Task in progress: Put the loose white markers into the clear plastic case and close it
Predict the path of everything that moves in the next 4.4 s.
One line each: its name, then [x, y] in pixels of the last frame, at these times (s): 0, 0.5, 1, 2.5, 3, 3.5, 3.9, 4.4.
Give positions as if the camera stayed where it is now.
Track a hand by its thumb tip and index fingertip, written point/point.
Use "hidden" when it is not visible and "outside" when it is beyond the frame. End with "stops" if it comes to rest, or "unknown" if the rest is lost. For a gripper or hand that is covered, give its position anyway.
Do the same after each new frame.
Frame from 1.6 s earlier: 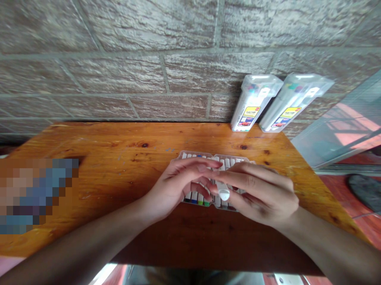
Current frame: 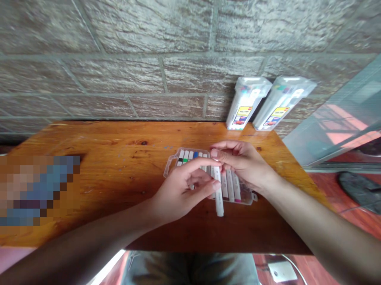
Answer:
white marker with red band: [218, 186] [250, 174] [247, 177] [250, 178] [247, 179] [250, 176] [248, 173] [248, 172]
left hand: [222, 185]/[222, 170] [237, 218]/[237, 210] [242, 210]/[250, 205] [258, 192]/[266, 185] [250, 205]/[253, 198] [261, 204]/[259, 194] [255, 189]/[259, 185] [248, 188]/[255, 182]
right hand: [211, 155]/[210, 151] [243, 150]/[245, 148] [239, 154]/[242, 152] [235, 162]/[240, 163] [236, 160]/[242, 158] [236, 159]/[240, 162] [236, 158]/[241, 168] [237, 158]/[244, 170]

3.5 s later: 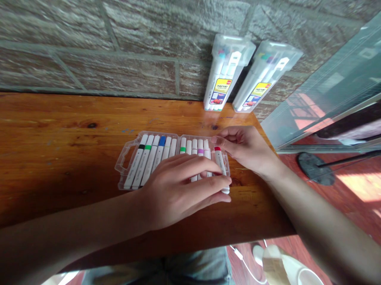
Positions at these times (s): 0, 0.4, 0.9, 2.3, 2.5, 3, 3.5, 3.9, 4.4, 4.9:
white marker with red band: [221, 164] [218, 161] [218, 159] [216, 162] stops
left hand: [230, 197]/[228, 185] [222, 181]/[227, 176] [215, 181]/[223, 173] [218, 186]/[217, 185] [220, 192]/[217, 186] [218, 189]/[215, 187] stops
right hand: [207, 143]/[213, 148] [207, 142]/[214, 154] [207, 142]/[216, 157] [206, 142]/[212, 136] [205, 144]/[210, 140] [206, 145]/[211, 143] stops

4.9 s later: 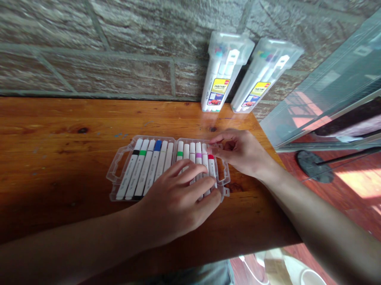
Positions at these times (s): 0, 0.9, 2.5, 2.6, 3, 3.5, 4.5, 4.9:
white marker with red band: [213, 169] [211, 178] stops
left hand: [215, 196]/[214, 196] [216, 207]/[217, 192] [130, 141]/[135, 141] [134, 138]/[137, 142] [137, 140]/[143, 144] [133, 140]/[139, 145] stops
right hand: [206, 149]/[209, 147] [210, 139]/[215, 136] [220, 136]/[222, 144] [220, 132]/[219, 136] [150, 142]/[141, 144] [144, 144]/[137, 147] [151, 141]/[150, 150] [152, 140]/[151, 149]

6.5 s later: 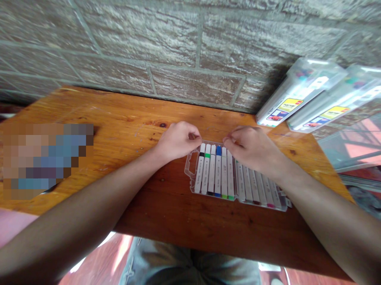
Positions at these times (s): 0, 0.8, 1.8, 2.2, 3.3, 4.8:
clear plastic hinged marker case: [235, 175] [235, 175] [235, 175] [235, 175] [235, 175] [233, 184]
left hand: [197, 140]/[200, 144] [197, 142]/[195, 146] [209, 145]/[203, 150] [209, 145]/[203, 151] [212, 147]/[202, 153] [225, 152]/[220, 157]
right hand: [227, 138]/[235, 150] [225, 141]/[235, 153] [221, 143]/[231, 157] [246, 138]/[246, 150] [247, 151]/[242, 159] [248, 150]/[249, 162]

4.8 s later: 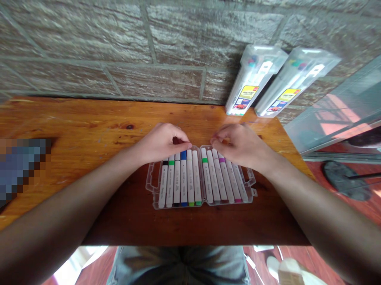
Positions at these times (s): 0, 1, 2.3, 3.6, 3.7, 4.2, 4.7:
right hand: [214, 141]/[217, 152] [217, 138]/[223, 150] [222, 135]/[229, 146] [223, 132]/[231, 146] [223, 132]/[231, 146] [223, 132]/[231, 146] [225, 132]/[236, 143]

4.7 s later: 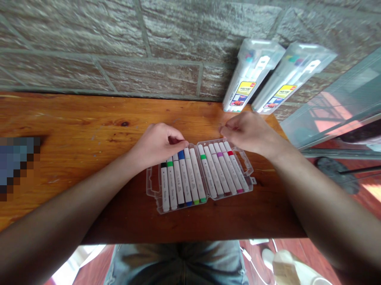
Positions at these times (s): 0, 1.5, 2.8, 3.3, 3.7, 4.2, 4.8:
clear plastic hinged marker case: [202, 173] [207, 169] [206, 163] [192, 139] [193, 145] stops
left hand: [188, 143]/[185, 149] [133, 190]/[146, 155] [173, 181]/[169, 153] [174, 127]/[175, 113] [172, 132]/[175, 120] [174, 134]/[172, 123] [175, 132]/[173, 124]
right hand: [222, 128]/[233, 140] [263, 161]/[255, 145] [213, 187]/[220, 160] [211, 133]/[206, 115] [212, 136]/[210, 120] [211, 137]/[209, 124] [210, 135]/[210, 125]

